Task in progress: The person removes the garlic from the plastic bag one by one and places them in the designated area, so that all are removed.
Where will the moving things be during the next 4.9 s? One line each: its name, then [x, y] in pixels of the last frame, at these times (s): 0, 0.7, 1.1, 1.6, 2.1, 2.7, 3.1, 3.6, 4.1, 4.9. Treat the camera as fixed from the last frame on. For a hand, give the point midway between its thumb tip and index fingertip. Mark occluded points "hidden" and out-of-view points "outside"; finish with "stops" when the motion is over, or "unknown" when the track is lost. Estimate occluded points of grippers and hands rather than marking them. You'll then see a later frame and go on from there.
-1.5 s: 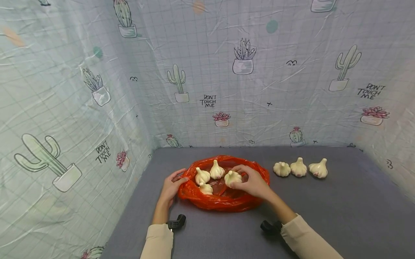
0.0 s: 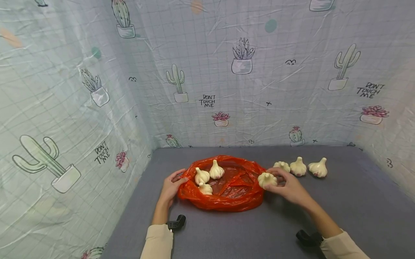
white garlic bulb: [267, 181] [276, 181] [280, 180] [283, 180] stops
right hand: [265, 179] [275, 179] [279, 179] [282, 179] [283, 179] [283, 179] [285, 176] [262, 173] [228, 175] [216, 170]

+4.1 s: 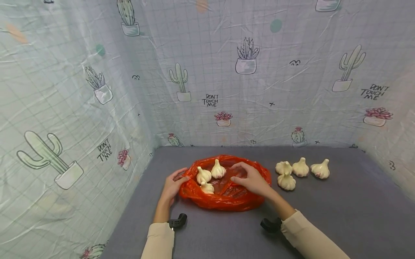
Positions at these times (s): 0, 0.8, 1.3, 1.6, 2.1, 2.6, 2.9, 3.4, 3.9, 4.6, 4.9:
white garlic bulb: [219, 170] [218, 170] [218, 170] [218, 170] [221, 171] [226, 172] [229, 172] [234, 173] [242, 171] [256, 171] [263, 171]
right hand: [230, 174] [218, 170] [217, 170] [216, 171] [219, 171] [224, 172] [227, 172] [232, 173] [240, 171] [256, 171] [263, 171]

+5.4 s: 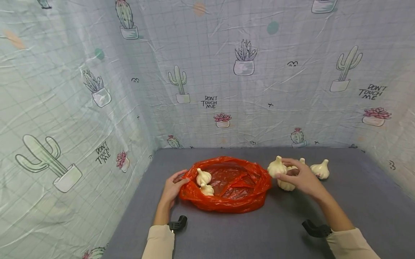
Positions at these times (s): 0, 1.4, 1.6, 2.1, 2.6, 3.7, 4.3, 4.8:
white garlic bulb: [277, 168] [302, 168] [304, 170] [305, 175] [304, 180] stops
right hand: [277, 167] [304, 167] [306, 170] [306, 175] [306, 179] [305, 180] [307, 173] [261, 179]

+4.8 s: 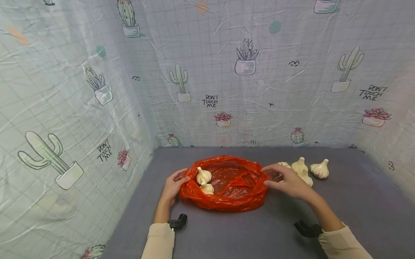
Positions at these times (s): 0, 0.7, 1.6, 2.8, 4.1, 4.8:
white garlic bulb: [207, 189] [207, 189] [207, 188] [213, 185] [240, 182] [254, 182]
right hand: [262, 178] [212, 187] [204, 190] [209, 186] [237, 182] [253, 182]

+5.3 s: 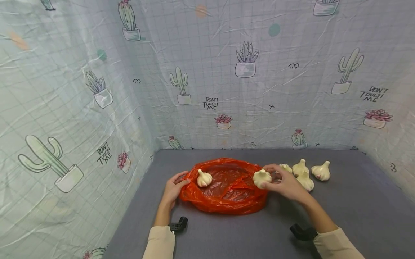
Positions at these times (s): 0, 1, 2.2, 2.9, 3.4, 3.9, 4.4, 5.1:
white garlic bulb: [262, 179] [304, 162] [321, 171] [322, 176] [322, 180] stops
right hand: [261, 178] [306, 159] [322, 168] [325, 175] [325, 179] stops

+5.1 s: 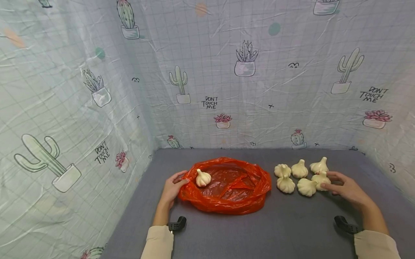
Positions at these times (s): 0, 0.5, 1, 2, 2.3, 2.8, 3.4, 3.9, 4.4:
right hand: [324, 179] [325, 168] [293, 163] [211, 182] [206, 178] [201, 177] [201, 178] [202, 178] [204, 178]

